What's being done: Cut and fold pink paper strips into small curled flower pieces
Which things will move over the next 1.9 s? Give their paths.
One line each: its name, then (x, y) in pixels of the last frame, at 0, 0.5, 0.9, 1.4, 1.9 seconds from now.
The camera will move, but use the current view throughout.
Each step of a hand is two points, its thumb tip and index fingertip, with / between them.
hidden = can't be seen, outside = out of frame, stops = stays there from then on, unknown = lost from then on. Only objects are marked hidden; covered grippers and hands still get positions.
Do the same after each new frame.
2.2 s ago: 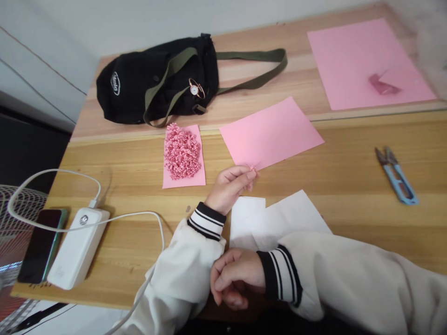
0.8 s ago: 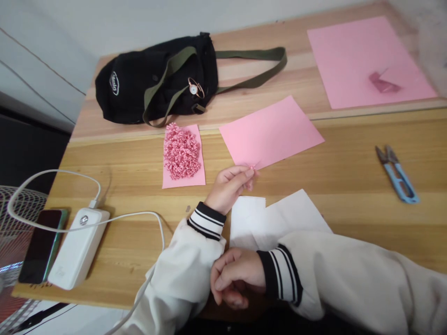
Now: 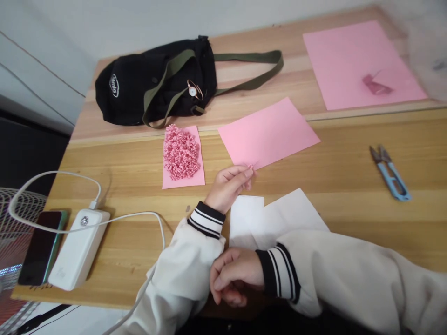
small curled pink paper strip: (251, 167) (253, 166) (259, 171) (261, 174) (262, 174)
left hand: (255, 170)/(252, 181) (255, 172)/(255, 175) (259, 176)/(261, 177) stops
right hand: (214, 292)/(217, 300) (286, 165)/(285, 171) (268, 173)/(267, 176) stops

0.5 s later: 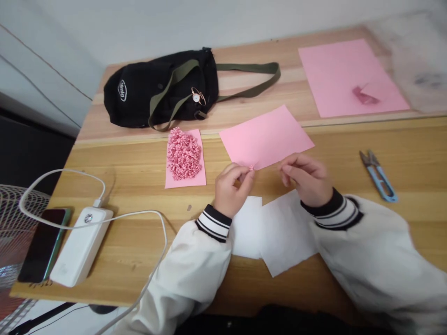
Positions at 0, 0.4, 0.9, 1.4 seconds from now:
small curled pink paper strip: (252, 167) (258, 171) (260, 175) (260, 175)
left hand: (254, 172)/(254, 175) (258, 176)/(260, 177) stops
right hand: (282, 166)/(282, 171) (266, 173)/(265, 176) stops

